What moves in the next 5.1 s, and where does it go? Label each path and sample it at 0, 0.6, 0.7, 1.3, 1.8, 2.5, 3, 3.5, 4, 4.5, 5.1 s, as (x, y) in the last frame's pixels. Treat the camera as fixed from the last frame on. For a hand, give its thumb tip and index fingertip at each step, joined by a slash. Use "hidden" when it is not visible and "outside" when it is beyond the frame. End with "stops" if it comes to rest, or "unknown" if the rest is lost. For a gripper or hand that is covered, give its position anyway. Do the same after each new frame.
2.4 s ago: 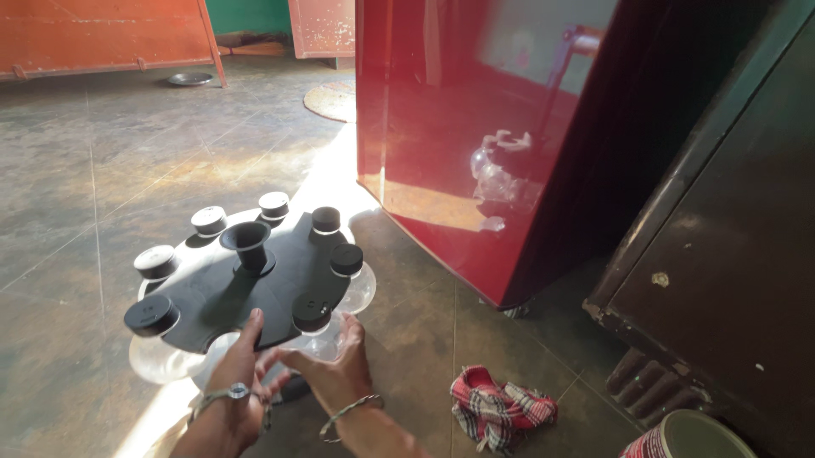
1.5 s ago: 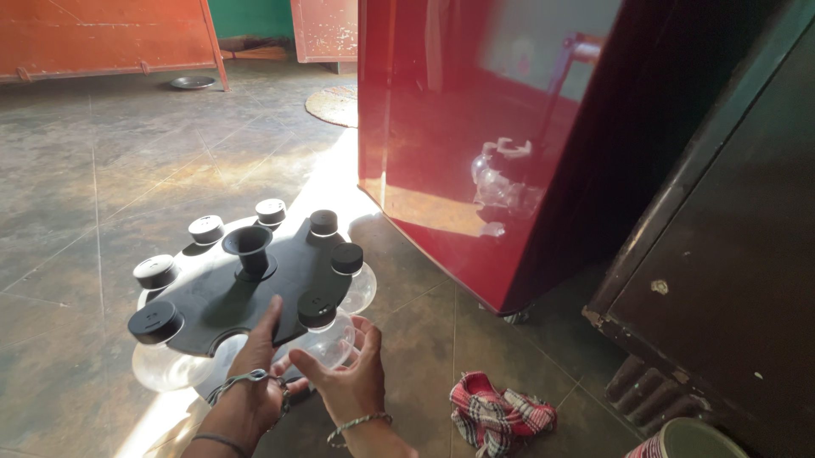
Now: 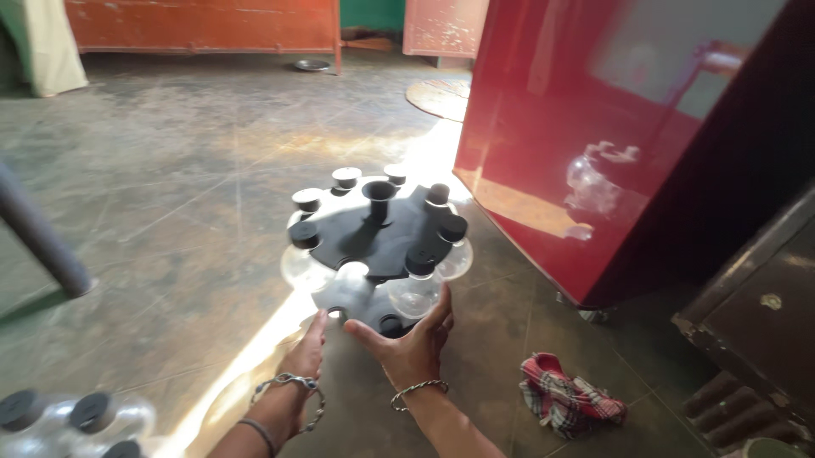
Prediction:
round clear jar with black lid: (416, 286) (416, 286) (416, 286) (416, 286) (416, 286) (416, 286) (415, 296) (439, 283) (442, 273) stops
round clear jar with black lid: hidden outside outside (243, 454) (388, 396) (421, 383) (424, 396) (421, 369) (398, 320) (402, 308) (406, 307)
left hand: (319, 313)/(322, 340) outside outside (262, 425)/(238, 409) (350, 302)/(345, 335) (304, 266)/(335, 283) (362, 282)/(354, 283) (329, 267)/(358, 288) (350, 268)/(375, 291) (356, 266)/(372, 299) (401, 231)/(355, 219)
right hand: (351, 327)/(451, 285) (252, 412)/(340, 377) outside/(275, 404) outside/(268, 398) (364, 422)/(404, 366) (405, 406)/(434, 354) (409, 417)/(436, 364) (402, 394)/(439, 343) (386, 348)/(427, 301) (389, 332)/(428, 290) (391, 326)/(432, 295)

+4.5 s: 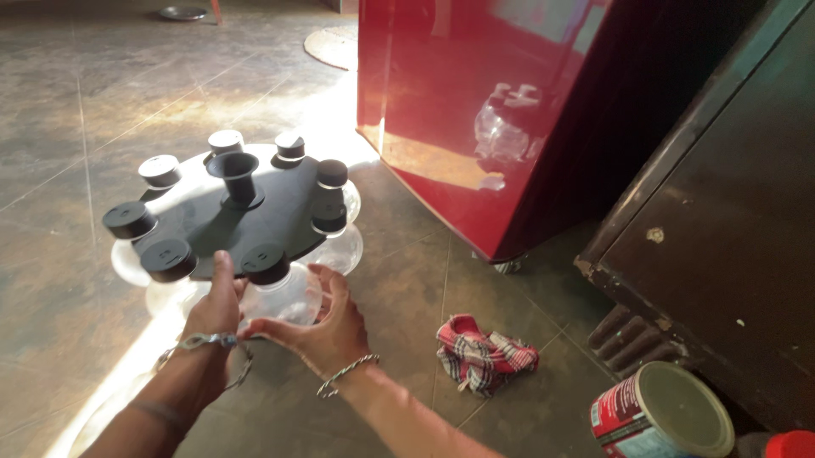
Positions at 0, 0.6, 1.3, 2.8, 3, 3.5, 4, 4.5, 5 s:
left hand: (215, 250)/(255, 282) (267, 200)/(209, 190) (233, 270)/(242, 212) (228, 262)/(267, 210) (231, 268)/(271, 214) (229, 263)/(247, 211) (233, 269)/(251, 213) (240, 284)/(250, 221) (232, 264)/(251, 221)
right hand: (257, 327)/(313, 266) (263, 318)/(320, 270) (255, 315)/(315, 259) (249, 316)/(311, 264) (250, 319)/(307, 267) (263, 317)/(318, 270) (263, 311)/(309, 261) (255, 314)/(269, 270) (234, 299)/(296, 259)

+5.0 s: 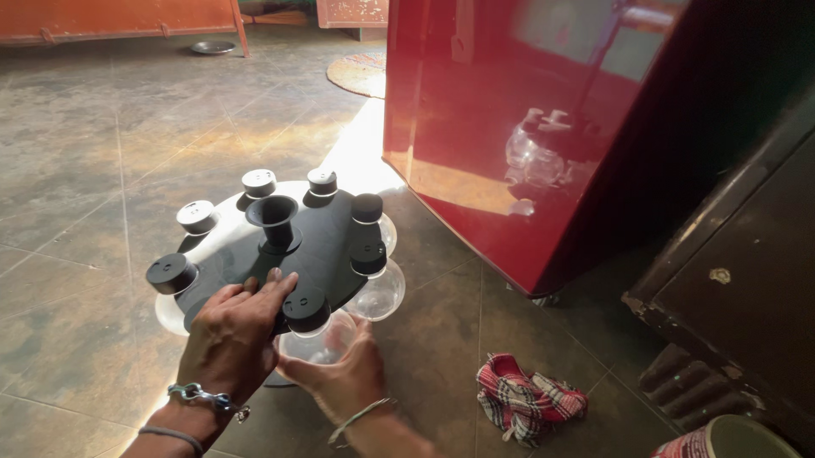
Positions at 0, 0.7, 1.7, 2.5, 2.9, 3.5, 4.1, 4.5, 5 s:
round clear jar with black lid: hidden hidden hidden outside outside (332, 408) (355, 394) (351, 388) (344, 390)
left hand: (273, 316)/(292, 272) (266, 318)/(310, 272) (240, 385)/(229, 310) outside outside (270, 377)/(268, 386) (288, 356)/(294, 361) (298, 357)/(298, 354) (300, 363)/(301, 361)
right hand: (276, 356)/(335, 307) (318, 356)/(336, 317) (259, 402)/(346, 355) outside outside/(203, 454) (349, 384)/(339, 364) (363, 372)/(364, 347) (358, 380)/(366, 349) (324, 420)/(369, 354)

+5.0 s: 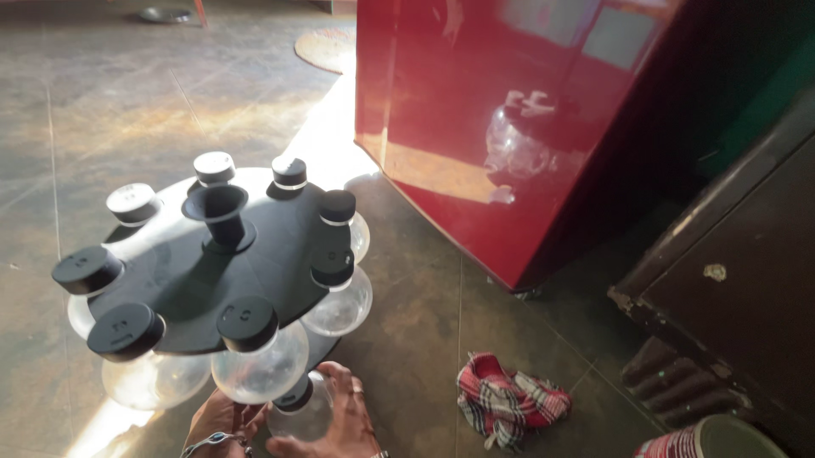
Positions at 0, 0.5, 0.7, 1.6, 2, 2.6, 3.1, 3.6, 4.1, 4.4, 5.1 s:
black revolving spice rack: (225, 265) (225, 276) (226, 277) (229, 269) (219, 267) (221, 271) (225, 284) (226, 276) (210, 270) (208, 262) (213, 246)
round clear jar with black lid: (335, 294) (335, 294) (335, 294) (335, 294) (335, 294) (335, 294) (335, 294) (335, 294) (327, 290) (321, 261) (302, 227)
round clear jar with black lid: (257, 354) (257, 354) (257, 354) (257, 354) (257, 354) (257, 354) (257, 354) (257, 354) (245, 350) (239, 318) (228, 271)
round clear jar with black lid: (301, 406) (313, 392) (315, 391) (315, 395) (316, 385) (320, 393) (312, 409) (316, 396) (315, 395) (314, 384) (306, 350)
left hand: (253, 370)/(255, 366) (264, 367)/(262, 359) (270, 366)/(266, 359) (266, 374)/(269, 368) (261, 354)/(266, 350) (267, 352)/(273, 353) (253, 377)/(257, 371) (258, 363)/(265, 361) (250, 375)/(257, 371) (245, 371)/(256, 369) (260, 322)/(269, 326)
right hand: (275, 444)/(331, 362) (284, 426)/(336, 352) (287, 421)/(340, 356) (288, 410)/(326, 363) (288, 409)/(337, 353) (301, 419)/(324, 357) (290, 432)/(323, 368) (291, 415)/(331, 359) (287, 419)/(331, 349) (283, 399)/(315, 350) (291, 363)/(317, 323)

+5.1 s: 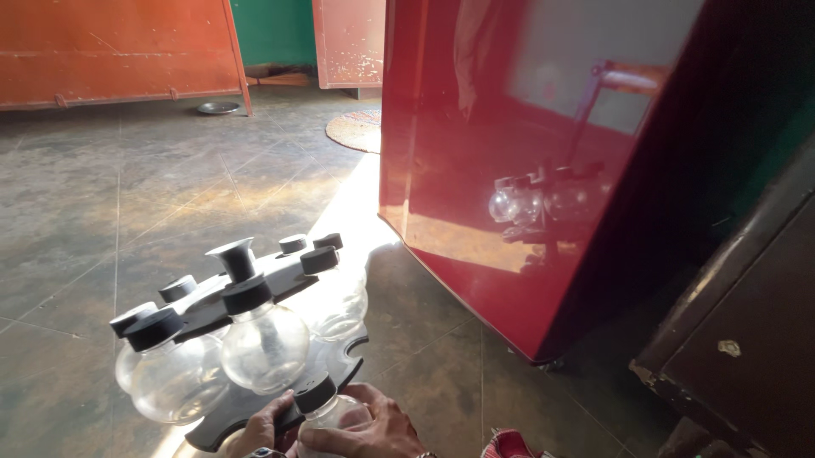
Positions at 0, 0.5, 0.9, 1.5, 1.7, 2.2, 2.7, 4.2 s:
black revolving spice rack: (252, 318) (252, 313) (238, 305) (259, 308) (264, 305) (255, 305) (277, 307) (269, 312)
round clear jar with black lid: (331, 296) (334, 300) (314, 277) (337, 298) (340, 297) (332, 288) (356, 317) (339, 303)
round clear jar with black lid: (262, 340) (263, 340) (244, 323) (266, 325) (269, 326) (266, 319) (280, 338) (265, 330)
round clear jar with black lid: (331, 422) (330, 421) (317, 399) (321, 433) (324, 433) (327, 413) (321, 450) (346, 437)
left hand: (287, 390)/(295, 394) (281, 389)/(294, 393) (276, 375)/(280, 386) (276, 380)/(282, 387) (280, 377)/(286, 385) (282, 375)/(285, 384) (278, 387)/(286, 391) (281, 383)/(287, 393)
right hand: (317, 436)/(342, 394) (311, 432)/(328, 392) (282, 422)/(333, 370) (322, 419)/(314, 405) (327, 412)/(310, 412) (298, 439)/(345, 377) (313, 427)/(313, 431) (344, 448)/(345, 412)

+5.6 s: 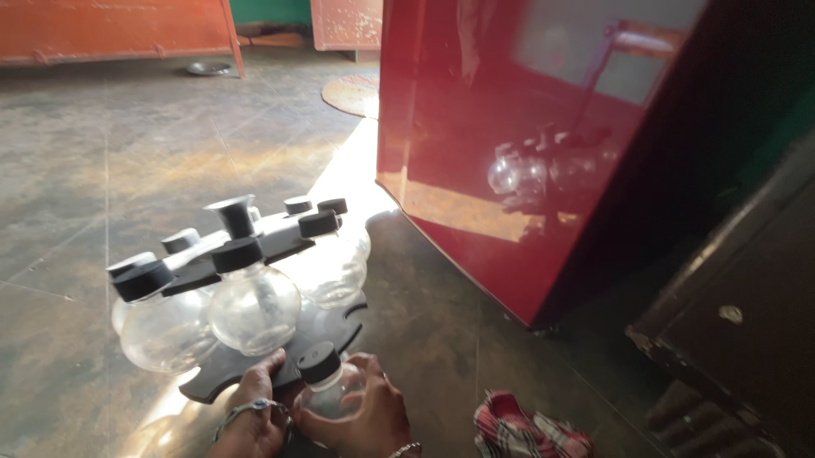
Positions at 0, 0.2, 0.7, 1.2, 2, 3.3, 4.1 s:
black revolving spice rack: (248, 280) (250, 276) (260, 278) (263, 276) (263, 275) (260, 264) (264, 276)
round clear jar with black lid: (329, 263) (331, 261) (343, 268) (351, 255) (348, 256) (346, 240) (354, 250)
round clear jar with black lid: (252, 302) (257, 299) (263, 299) (283, 292) (282, 287) (282, 268) (297, 282)
round clear jar with black lid: (331, 384) (333, 386) (331, 410) (330, 403) (325, 402) (327, 382) (313, 403)
right hand: (298, 415)/(352, 360) (296, 414)/(359, 364) (330, 416)/(342, 371) (315, 414)/(334, 369) (334, 403)/(327, 378) (295, 407)/(347, 353) (312, 411)/(321, 371)

